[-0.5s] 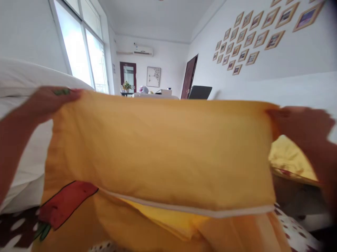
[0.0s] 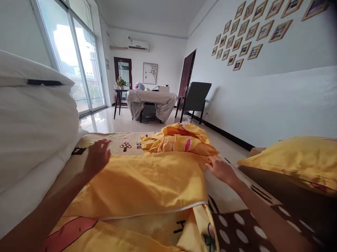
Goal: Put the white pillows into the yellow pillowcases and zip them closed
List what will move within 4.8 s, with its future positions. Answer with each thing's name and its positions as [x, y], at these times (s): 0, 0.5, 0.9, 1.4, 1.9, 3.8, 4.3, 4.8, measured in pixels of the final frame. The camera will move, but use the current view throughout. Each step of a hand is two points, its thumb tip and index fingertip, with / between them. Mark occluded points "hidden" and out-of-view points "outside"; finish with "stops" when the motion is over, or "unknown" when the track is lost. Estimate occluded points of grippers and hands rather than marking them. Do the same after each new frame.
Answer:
yellow carrot-print pillowcase: [140, 200] [137, 216] [133, 213] [140, 209] [138, 213] hidden [158, 236] [158, 243]
left hand: [110, 150]/[112, 144] outside [168, 218]/[170, 220] [168, 213]/[170, 213] [192, 206]/[205, 216] unknown

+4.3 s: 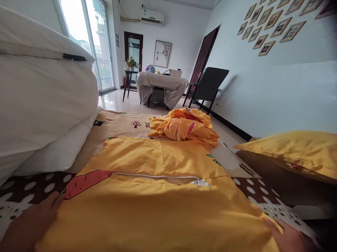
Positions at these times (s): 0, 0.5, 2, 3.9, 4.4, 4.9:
right hand: [263, 217]/[265, 228] [198, 184]/[193, 185] [179, 196]/[177, 179] [213, 179]/[210, 167] [182, 153]/[181, 148] unknown

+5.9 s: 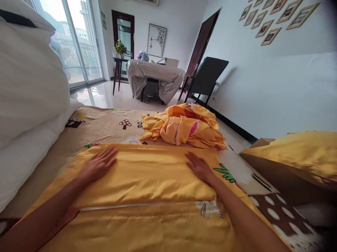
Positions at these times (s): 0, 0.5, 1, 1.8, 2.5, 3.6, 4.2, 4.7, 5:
right hand: [186, 164]/[184, 156] [221, 174]/[224, 177] [236, 173]/[232, 171] [223, 178]/[223, 170] [190, 167]/[189, 160] [186, 160]/[183, 156] [203, 162]/[204, 156] [167, 157]/[166, 149] [209, 160]/[210, 153]

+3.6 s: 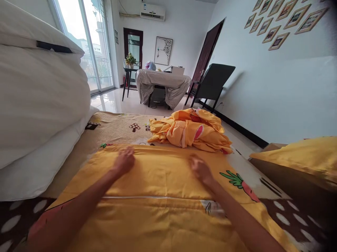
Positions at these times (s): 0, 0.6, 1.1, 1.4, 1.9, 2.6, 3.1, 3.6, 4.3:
yellow carrot-print pillowcase: [158, 205] [158, 205] [158, 205] [158, 205] [158, 205] [158, 205] [154, 209] [156, 208] [158, 198]
left hand: [132, 158]/[135, 151] [113, 155]/[114, 147] [155, 159]/[155, 152] unknown
right hand: [191, 161]/[189, 157] [208, 164]/[210, 158] [174, 158]/[173, 151] [215, 163]/[216, 156] [168, 182]/[166, 169] [213, 196]/[209, 197] [171, 215]/[167, 204] [169, 229]/[175, 240] [183, 215]/[177, 212]

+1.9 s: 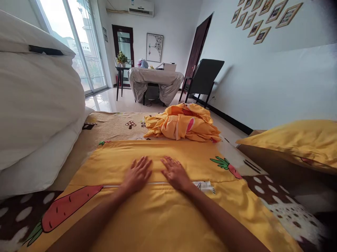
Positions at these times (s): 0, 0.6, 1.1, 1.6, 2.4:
yellow carrot-print pillowcase: [155, 197] [155, 197] [154, 194] [155, 194] [157, 184]
left hand: [149, 170]/[150, 160] [108, 183]/[113, 171] [165, 185]/[165, 166] [162, 168]/[160, 152] outside
right hand: [164, 169]/[162, 159] [203, 176]/[200, 178] [168, 195]/[164, 187] [166, 206]/[172, 214] [177, 192]/[172, 191]

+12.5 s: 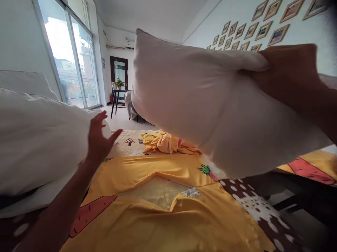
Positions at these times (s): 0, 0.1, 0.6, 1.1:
white pillow with dark piping: [221, 105] [218, 100] [210, 149] [197, 164]
left hand: [124, 129]/[107, 112] [136, 131]/[112, 110] [154, 159]/[151, 150] [156, 173]/[153, 160]
right hand: [242, 68]/[253, 72] [263, 60]/[273, 68] [254, 117]/[249, 114] [160, 154]/[159, 133]

